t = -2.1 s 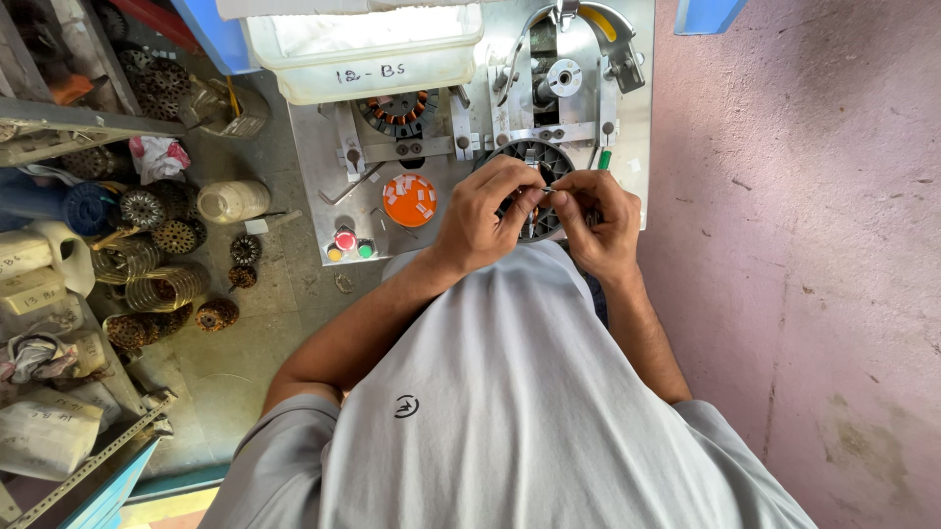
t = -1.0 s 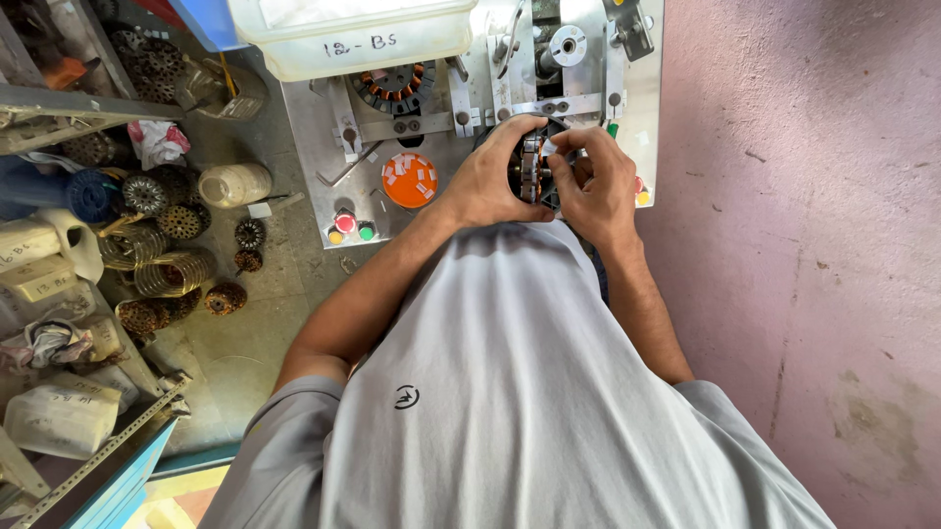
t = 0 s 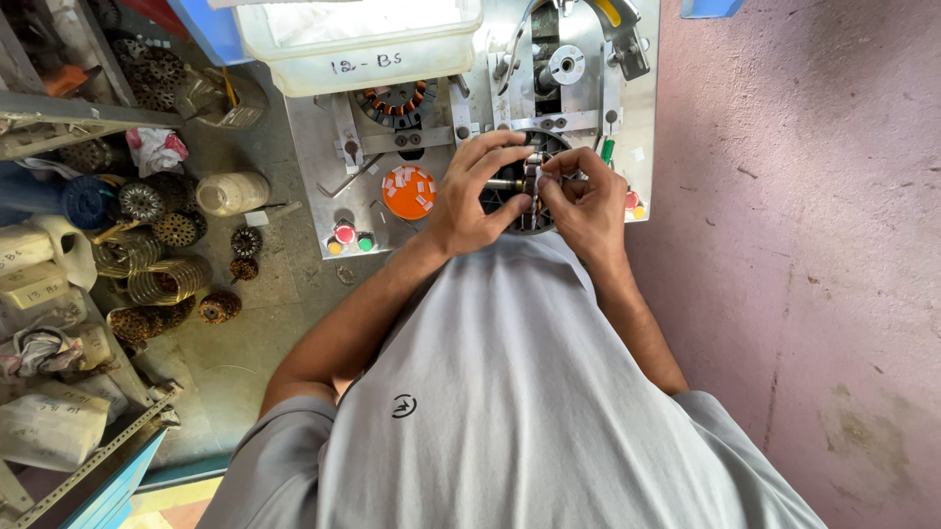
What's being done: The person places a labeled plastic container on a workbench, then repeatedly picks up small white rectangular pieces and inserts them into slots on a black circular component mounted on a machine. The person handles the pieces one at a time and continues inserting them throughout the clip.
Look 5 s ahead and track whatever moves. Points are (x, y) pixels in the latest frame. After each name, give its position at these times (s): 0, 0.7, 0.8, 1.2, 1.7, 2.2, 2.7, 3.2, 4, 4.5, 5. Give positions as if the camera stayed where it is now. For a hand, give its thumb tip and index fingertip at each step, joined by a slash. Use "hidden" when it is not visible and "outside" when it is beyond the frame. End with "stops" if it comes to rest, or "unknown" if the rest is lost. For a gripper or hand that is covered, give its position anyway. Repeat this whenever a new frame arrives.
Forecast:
left hand: (526, 200)/(526, 150) (542, 204)/(539, 190) (537, 198)/(533, 186) (529, 199)/(526, 196) (518, 179)/(514, 156) (520, 184)/(519, 171) (520, 184)/(517, 171) (518, 177)/(520, 171) (553, 214)/(560, 201) (557, 192)/(552, 182) (545, 188)/(541, 170)
right hand: (546, 180)/(551, 173) (553, 189)/(564, 177) (547, 193)/(554, 181) (538, 195)/(545, 176) (547, 174)/(554, 163) (542, 180)/(542, 172) (541, 183)/(547, 174) (539, 182)/(545, 175) (603, 148)/(550, 145) (587, 159)/(555, 175) (560, 183)/(564, 178)

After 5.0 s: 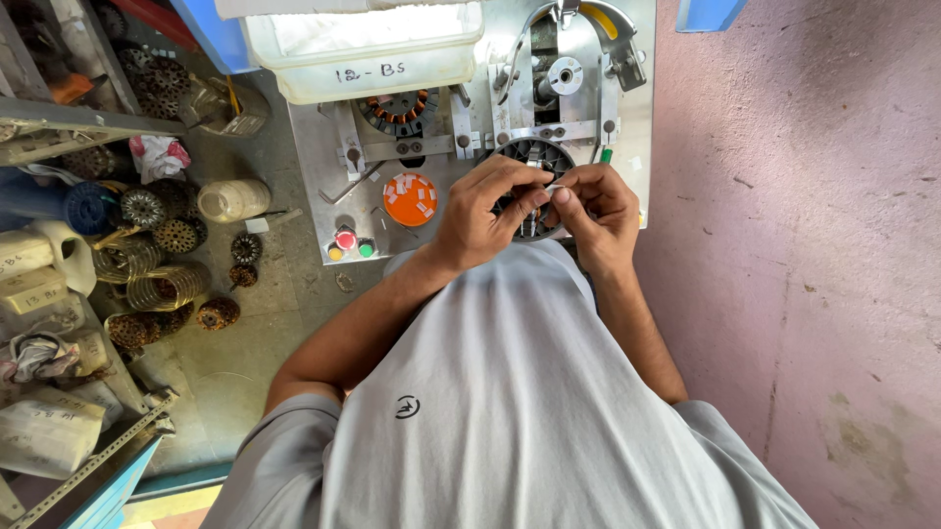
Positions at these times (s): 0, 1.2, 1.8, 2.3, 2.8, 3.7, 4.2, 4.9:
left hand: (545, 195)/(542, 178) (538, 200)/(540, 191) (545, 245)/(546, 152) (547, 229)/(534, 146) (533, 198)/(521, 182) (531, 195)/(525, 179) (522, 188)/(525, 179) (524, 189)/(522, 189)
right hand: (560, 190)/(564, 186) (551, 194)/(555, 181) (558, 188)/(564, 176) (549, 191)/(552, 182) (547, 193)/(544, 182) (543, 187)/(545, 176) (549, 190)/(552, 185) (544, 195)/(546, 186)

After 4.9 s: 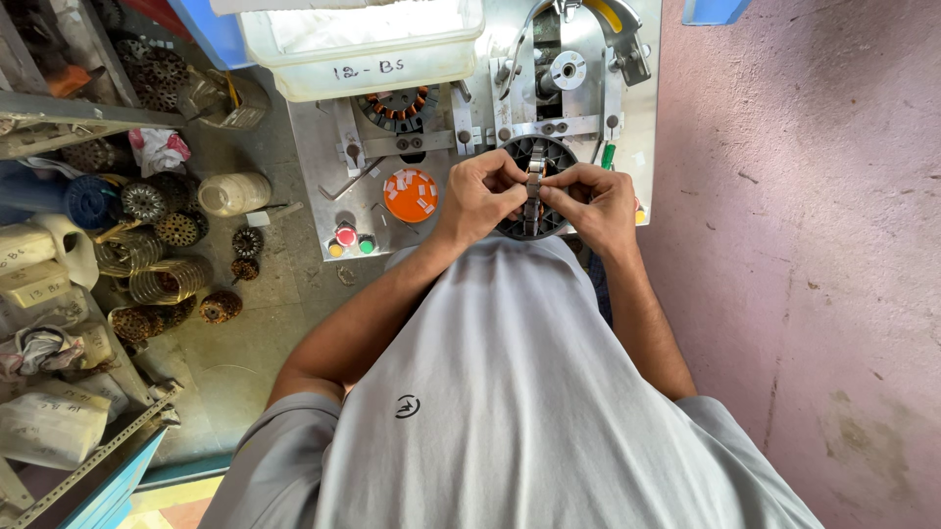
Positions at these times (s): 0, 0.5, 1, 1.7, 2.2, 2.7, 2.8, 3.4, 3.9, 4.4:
small white insulation piece: hidden hidden hidden hidden hidden (575, 216) (569, 193) (554, 186) (556, 187) (549, 184)
left hand: (525, 186)/(523, 186) (522, 189)/(523, 184) (521, 176)/(524, 183) (532, 209)/(525, 191) (566, 223)/(568, 201) (574, 222)/(559, 213) (566, 199)/(555, 190) (548, 189)/(544, 184) (551, 198)/(546, 192) (542, 194)/(546, 186)
right hand: (545, 191)/(548, 182) (546, 186)/(549, 183) (547, 179)/(550, 182) (545, 188)/(547, 188) (608, 161)/(555, 164) (607, 159)/(553, 179) (601, 167)/(570, 181) (559, 185)/(569, 181) (558, 191)/(565, 189) (555, 189)/(558, 173)

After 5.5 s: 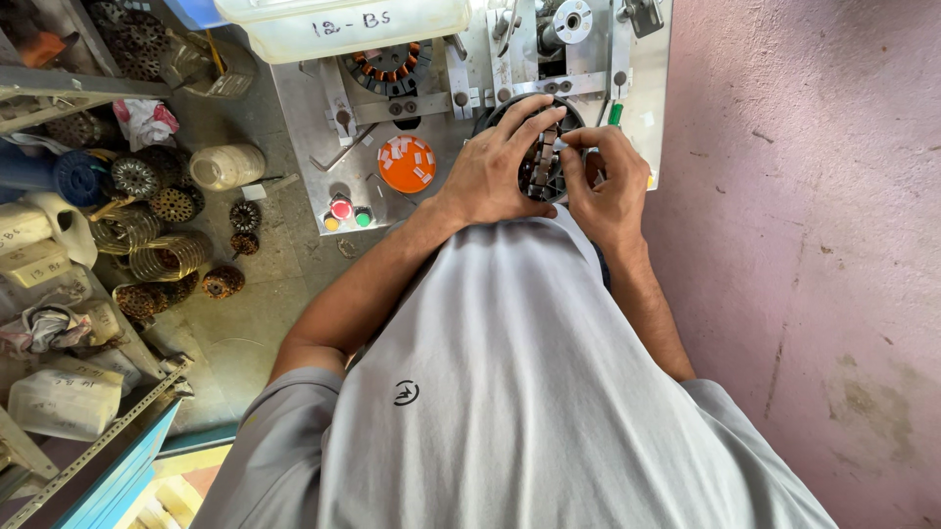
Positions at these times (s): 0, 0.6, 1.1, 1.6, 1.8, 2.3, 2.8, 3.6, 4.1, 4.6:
slotted metal stator with shaft: (544, 159) (536, 164) (541, 151) (540, 155) (536, 155) (535, 159) (523, 151) (499, 106) (503, 145) (503, 145)
small white insulation piece: (559, 144) (542, 143) (548, 148) (539, 148) (536, 151) (536, 151) (531, 147) (540, 144) hidden hidden
left hand: (551, 216)/(559, 111) (553, 209)/(549, 112) (537, 181)/(531, 115) (526, 153)/(527, 145) (525, 152)/(527, 146) (522, 154)/(523, 154) (518, 149)/(517, 149) (530, 173)/(526, 146) (552, 182)/(551, 156) (570, 191)/(566, 185)
right hand: (567, 149)/(571, 141) (552, 153)/(545, 142) (553, 163)/(563, 129) (548, 153)/(552, 145) (545, 155)/(549, 147) (545, 157)/(549, 148) (543, 154)/(547, 145) (556, 153)/(558, 142) (615, 111)/(556, 107) (607, 104)/(546, 141)

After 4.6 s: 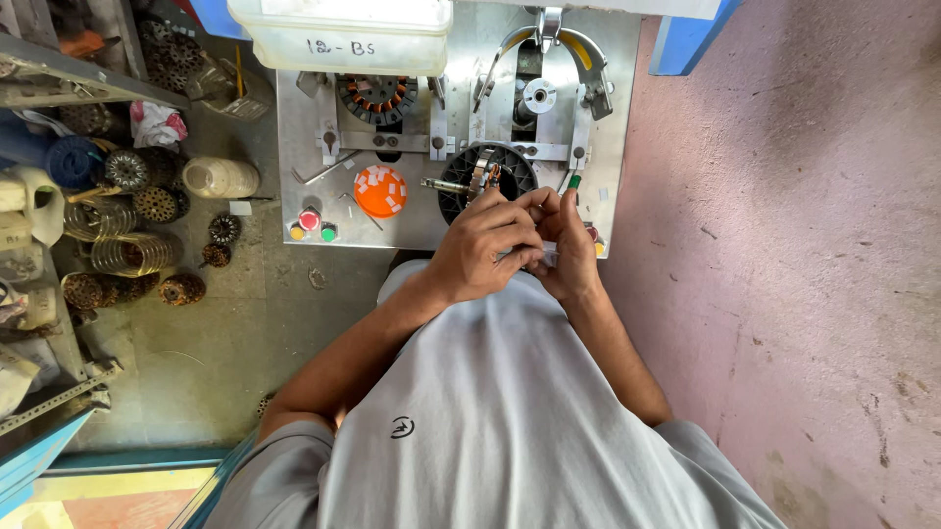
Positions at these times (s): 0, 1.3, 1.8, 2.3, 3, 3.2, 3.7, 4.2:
slotted metal stator with shaft: (482, 179) (482, 179) (482, 179) (491, 213) (496, 219) (500, 217) (495, 216) (495, 207)
small white insulation piece: hidden (500, 217) (503, 218) (518, 194) (514, 209) (517, 209) (516, 220) (509, 215)
left hand: (537, 254)/(534, 248) (494, 220)/(490, 213) (489, 224)/(489, 221) (506, 274)/(521, 174) (522, 253)/(520, 170) (518, 260)/(517, 165) (515, 268)/(514, 175) (493, 218)/(495, 212)
right hand: (577, 187)/(521, 208) (506, 224)/(515, 217) (504, 226)/(511, 205) (523, 203)/(529, 190) (523, 216)/(520, 206) (522, 215)/(523, 210) (520, 233)/(534, 205) (519, 220)/(525, 215)

